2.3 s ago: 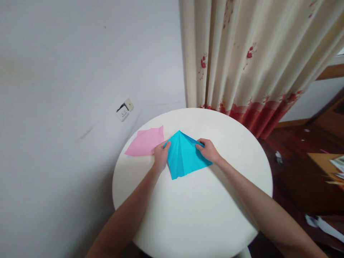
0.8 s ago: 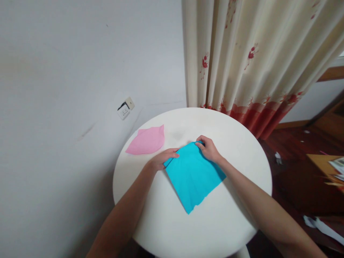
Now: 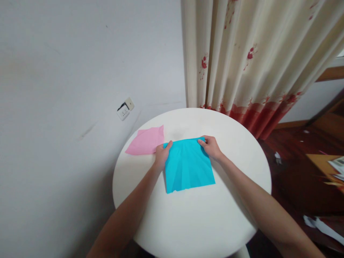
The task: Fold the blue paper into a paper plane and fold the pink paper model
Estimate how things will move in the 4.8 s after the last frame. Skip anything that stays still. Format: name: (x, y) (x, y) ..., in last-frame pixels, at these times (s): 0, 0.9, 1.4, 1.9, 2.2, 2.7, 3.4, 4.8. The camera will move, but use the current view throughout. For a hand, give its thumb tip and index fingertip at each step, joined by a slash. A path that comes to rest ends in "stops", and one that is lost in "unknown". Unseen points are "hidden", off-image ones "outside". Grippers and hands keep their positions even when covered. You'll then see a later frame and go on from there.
blue paper sheet: (188, 165) (190, 166) (189, 169) (188, 162) (188, 161) (150, 137) (152, 140) (149, 140)
right hand: (198, 140)/(200, 144) (200, 137)/(199, 141) (197, 139)/(192, 147) (202, 135)/(203, 140) (204, 133)/(207, 142) (201, 136)/(200, 143) (199, 140)/(198, 145) (194, 151)/(192, 144)

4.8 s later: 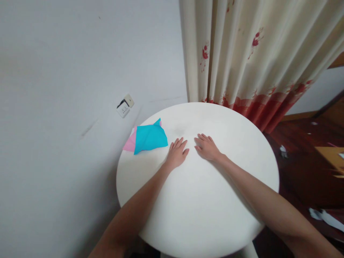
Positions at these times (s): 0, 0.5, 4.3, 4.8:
right hand: (197, 147)/(195, 139) (197, 147)/(195, 140) (240, 196)/(246, 208) (199, 141)/(195, 139)

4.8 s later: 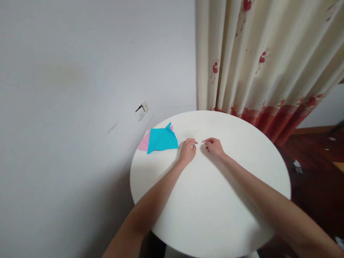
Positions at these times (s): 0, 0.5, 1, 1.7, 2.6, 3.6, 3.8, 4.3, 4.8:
blue paper sheet: (162, 139) (162, 139) (162, 139) (161, 139) (195, 157) (197, 157) (195, 156) (198, 163) (198, 160)
left hand: (194, 146)/(199, 145) (193, 147)/(198, 147) (193, 148)/(197, 148) (181, 146)/(178, 137) (190, 146)/(191, 147) (182, 138)/(184, 137) (185, 140)/(188, 138) (195, 151)/(197, 144) (198, 153)/(200, 145)
right hand: (208, 145)/(205, 143) (207, 141)/(204, 141) (210, 141)/(207, 140) (209, 141)/(205, 141) (206, 139)/(206, 146) (197, 150)/(193, 145) (196, 160)/(193, 149) (197, 155)/(194, 148) (199, 151)/(198, 143)

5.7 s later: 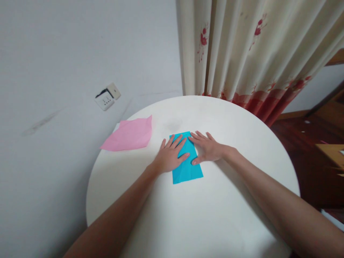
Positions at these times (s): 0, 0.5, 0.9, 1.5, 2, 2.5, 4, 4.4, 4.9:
left hand: (188, 154)/(186, 138) (187, 153)/(187, 140) (188, 154)/(190, 142) (184, 148)/(183, 137) stops
right hand: (191, 165)/(187, 137) (191, 160)/(188, 138) (191, 140)/(190, 132) (185, 152)/(184, 136) (189, 143)/(187, 134) stops

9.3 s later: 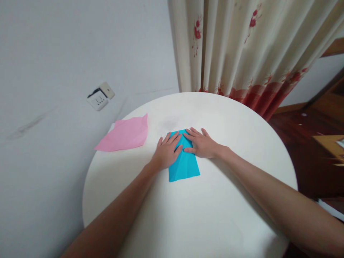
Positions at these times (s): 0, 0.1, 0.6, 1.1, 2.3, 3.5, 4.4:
right hand: (183, 151)/(182, 133) (183, 153)/(182, 134) (193, 173)/(181, 141) (184, 146)/(181, 134) (187, 139)/(187, 128) (188, 138)/(189, 128) unknown

